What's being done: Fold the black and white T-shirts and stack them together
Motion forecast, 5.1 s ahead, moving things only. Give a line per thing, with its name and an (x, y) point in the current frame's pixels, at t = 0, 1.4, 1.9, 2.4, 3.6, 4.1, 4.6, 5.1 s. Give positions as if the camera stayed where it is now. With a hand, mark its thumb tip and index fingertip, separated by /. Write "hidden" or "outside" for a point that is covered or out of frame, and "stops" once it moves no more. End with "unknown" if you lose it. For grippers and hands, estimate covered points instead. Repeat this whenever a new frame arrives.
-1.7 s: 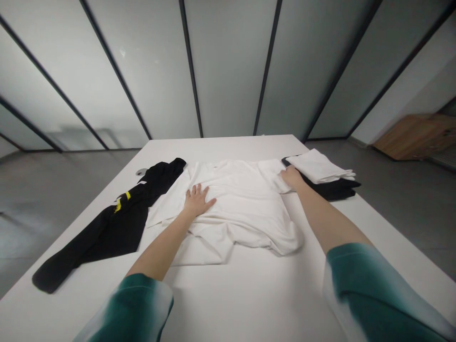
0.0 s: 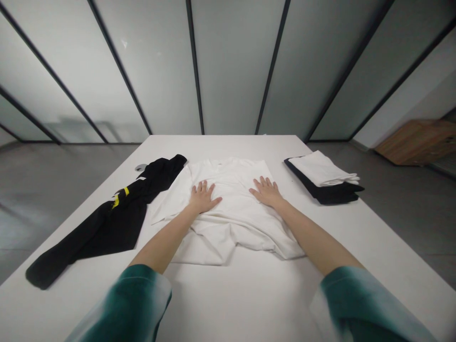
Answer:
white T-shirt: (231, 203) (231, 200) (229, 199) (229, 200) (235, 200) (233, 195) (233, 186) (235, 185)
left hand: (222, 198)/(213, 184) (192, 183)/(190, 179) (157, 161)/(156, 165) (198, 147)/(196, 150) (216, 188)/(209, 184) (215, 186)/(208, 176) (219, 186)/(211, 176) (216, 219)/(215, 217)
right hand: (250, 190)/(254, 180) (257, 199)/(258, 190) (257, 200)/(258, 190) (258, 200)/(258, 190) (258, 191)/(262, 182) (256, 190)/(259, 186) (252, 184)/(254, 175) (253, 214)/(252, 208)

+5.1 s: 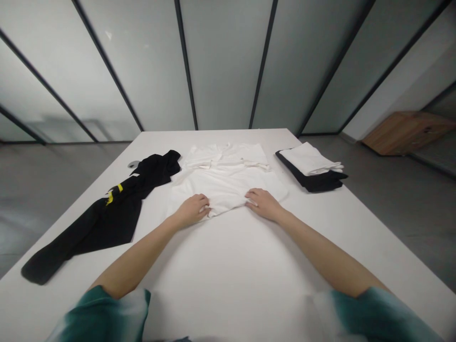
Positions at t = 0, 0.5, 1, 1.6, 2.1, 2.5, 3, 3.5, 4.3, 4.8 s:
white T-shirt: (228, 178) (227, 177) (227, 179) (228, 192) (234, 172) (227, 169) (230, 168) (229, 173) (228, 183) (230, 190)
left hand: (210, 211)/(210, 209) (216, 201)/(212, 194) (183, 215)/(189, 209) (167, 225)/(167, 215) (170, 161)/(169, 155) (184, 185)/(177, 178) (180, 180)/(176, 177) (172, 187)/(173, 182) (170, 196)/(171, 192) (174, 188)/(171, 183)
right hand: (246, 204)/(245, 199) (244, 194)/(248, 191) (282, 201)/(274, 197) (302, 231)/(294, 222) unknown

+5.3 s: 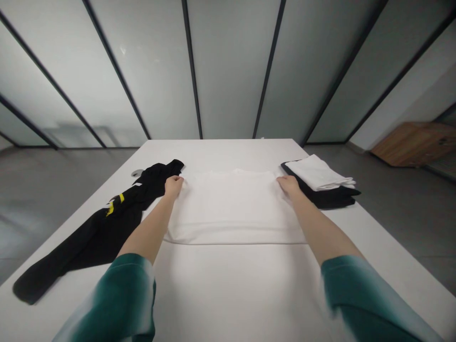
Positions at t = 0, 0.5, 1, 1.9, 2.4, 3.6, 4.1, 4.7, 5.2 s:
white T-shirt: (234, 205) (231, 206) (229, 203) (227, 200) (229, 202) (228, 206) (241, 167) (240, 133) (229, 194)
left hand: (182, 180)/(183, 182) (180, 175)/(179, 178) (180, 183)/(171, 175) (204, 212)/(199, 201) (216, 210)/(212, 197) (201, 182)/(199, 176) (188, 137)/(191, 138) (177, 124)/(179, 122) (190, 209)/(187, 201)

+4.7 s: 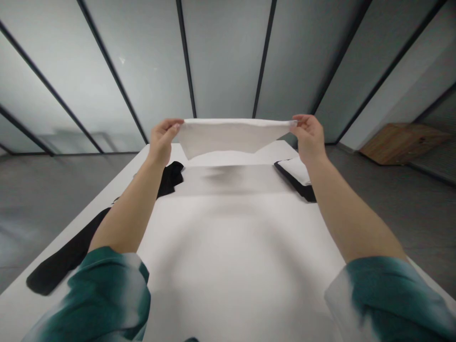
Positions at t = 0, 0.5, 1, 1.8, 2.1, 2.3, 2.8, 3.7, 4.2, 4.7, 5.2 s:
white T-shirt: (235, 136) (227, 192) (230, 195) (228, 193) (228, 194) (228, 194) (228, 194) (227, 194) (227, 194) (227, 192) (229, 187)
left hand: (179, 129)/(180, 126) (191, 207)/(188, 200) (196, 199)/(194, 190) (209, 185)/(203, 175) (216, 204)/(213, 199) (211, 209)/(212, 201) (211, 208)/(212, 200) (216, 223)/(213, 202) (216, 221)/(215, 214) (208, 210)/(213, 208) (201, 199)/(204, 197)
right hand: (287, 128)/(290, 123) (267, 202)/(266, 196) (255, 204)/(253, 203) (253, 207)/(253, 202) (248, 214)/(246, 205) (248, 211)/(246, 204) (249, 212)/(246, 203) (249, 211)/(247, 202) (247, 221)/(246, 215) (239, 222)/(242, 211) (260, 206)/(253, 200)

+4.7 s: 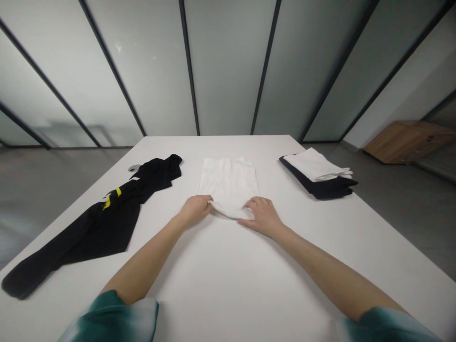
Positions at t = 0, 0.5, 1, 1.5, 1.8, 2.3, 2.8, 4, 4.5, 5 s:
white T-shirt: (229, 187) (231, 182) (236, 200) (233, 189) (232, 190) (232, 190) (232, 191) (231, 189) (229, 192) (354, 158)
left hand: (208, 206)/(213, 203) (200, 194)/(203, 192) (201, 210)/(199, 211) (208, 173)/(207, 176) (221, 181)/(217, 172) (203, 186)/(202, 182) (197, 183)/(199, 187) stops
right hand: (241, 220)/(244, 208) (264, 203)/(256, 196) (272, 207)/(268, 204) (255, 175)/(253, 175) (243, 180)/(244, 171) (256, 187)/(255, 182) (265, 185)/(262, 184) (253, 184)/(251, 182) (247, 192)/(244, 186) (361, 148)/(373, 149)

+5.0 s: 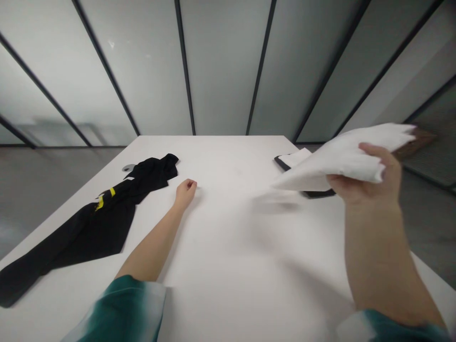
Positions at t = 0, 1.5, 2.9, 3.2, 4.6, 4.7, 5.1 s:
white T-shirt: (346, 157) (315, 164) stops
black T-shirt with yellow and white print: (101, 219) (101, 219) (101, 218) (102, 218) (224, 195) (223, 191) (223, 197)
left hand: (195, 184)/(195, 187) (196, 184)/(196, 187) (172, 184)/(162, 174) (162, 187)/(151, 185) (159, 153)/(160, 156) unknown
right hand: (352, 147)/(363, 148) (333, 176)/(334, 179) (248, 192)/(245, 189) (248, 192)/(245, 189) (280, 173)/(278, 175) (282, 170)/(281, 171) (243, 195)/(243, 187)

